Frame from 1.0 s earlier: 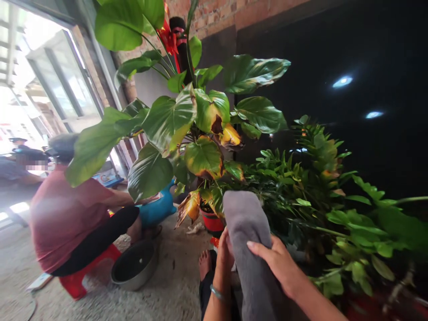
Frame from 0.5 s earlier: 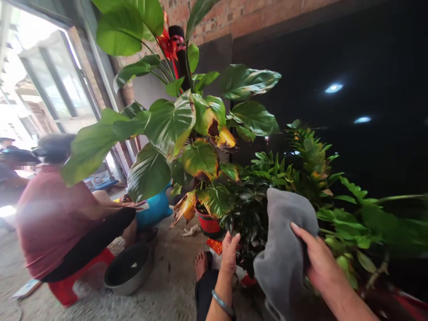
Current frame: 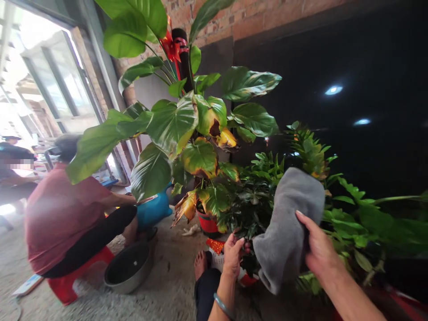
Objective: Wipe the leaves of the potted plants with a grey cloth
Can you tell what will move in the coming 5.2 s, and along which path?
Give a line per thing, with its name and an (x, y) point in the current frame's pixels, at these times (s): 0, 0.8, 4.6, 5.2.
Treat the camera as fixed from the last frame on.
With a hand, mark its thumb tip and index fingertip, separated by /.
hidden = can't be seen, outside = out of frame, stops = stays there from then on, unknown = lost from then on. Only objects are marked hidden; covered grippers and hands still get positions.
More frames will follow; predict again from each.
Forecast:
grey cloth: (289, 228) (273, 297) (279, 270) (286, 228)
right hand: (290, 217)/(291, 219) (274, 261)/(272, 267) (269, 246)/(269, 247) (287, 217)/(286, 219)

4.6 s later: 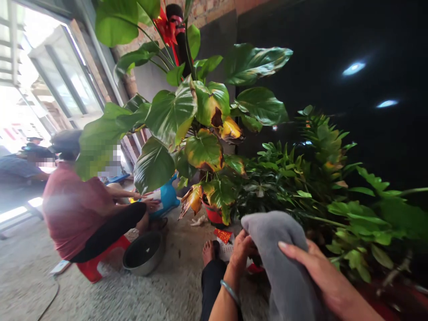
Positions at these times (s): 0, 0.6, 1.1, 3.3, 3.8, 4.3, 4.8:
grey cloth: (286, 265) (295, 222) (300, 230) (247, 254) (255, 259) (260, 252) (290, 244)
right hand: (275, 240)/(275, 240) (297, 211)/(295, 213) (300, 216)/(300, 218) (241, 229)/(242, 232) (246, 239)/(247, 243) (257, 237)/(257, 241) (288, 229)/(282, 233)

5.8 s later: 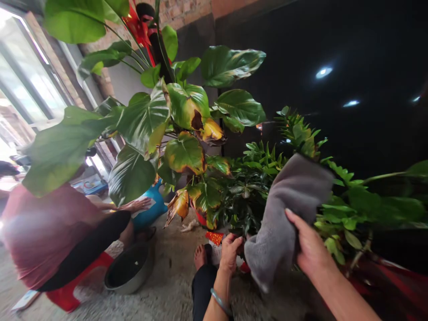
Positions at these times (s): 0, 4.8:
grey cloth: (286, 218) (253, 230)
right hand: (281, 215)/(281, 215) (248, 225)/(248, 227)

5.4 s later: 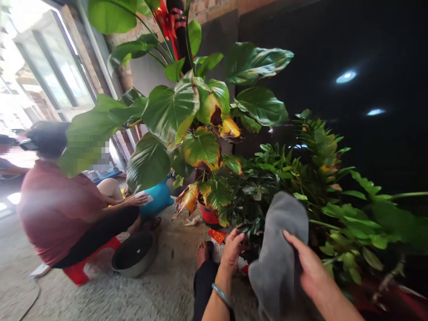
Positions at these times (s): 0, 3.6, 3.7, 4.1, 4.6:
grey cloth: (281, 252) hidden (278, 279) (289, 247) (285, 250)
right hand: (279, 232)/(278, 234) (288, 221)/(295, 226) (286, 221)/(295, 229) (292, 227)/(295, 233) (293, 234)/(295, 240)

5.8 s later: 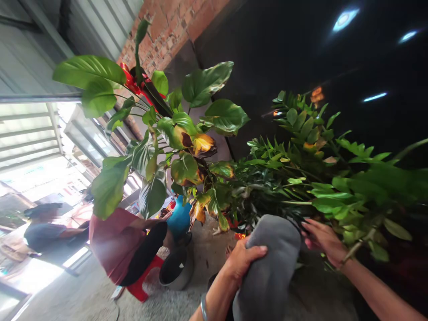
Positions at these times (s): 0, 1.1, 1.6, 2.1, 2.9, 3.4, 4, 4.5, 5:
grey cloth: (270, 266) (262, 262) (247, 224) (269, 222) (289, 267) (272, 270) (234, 250) (241, 262) hidden
left hand: (268, 246)/(268, 242) (254, 252)/(253, 251) (247, 220)/(243, 217) (260, 223)/(260, 217) (281, 259)/(278, 252) (264, 264)/(263, 257) (230, 237)/(232, 238) (237, 248)/(238, 250) unknown
right hand: (300, 223)/(301, 222) (271, 259)/(265, 252) (288, 216)/(291, 218) (289, 226)/(293, 229) (295, 228)/(296, 229) (291, 229)/(296, 229) (292, 227)/(295, 228) (292, 226)/(294, 229) (288, 225)/(295, 232)

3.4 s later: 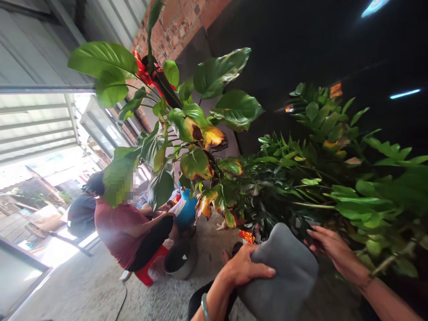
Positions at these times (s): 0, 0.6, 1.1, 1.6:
grey cloth: (282, 272) (241, 247) (247, 259) hidden
left hand: (274, 265)/(271, 258) (237, 234)/(239, 235) (243, 245)/(244, 247) unknown

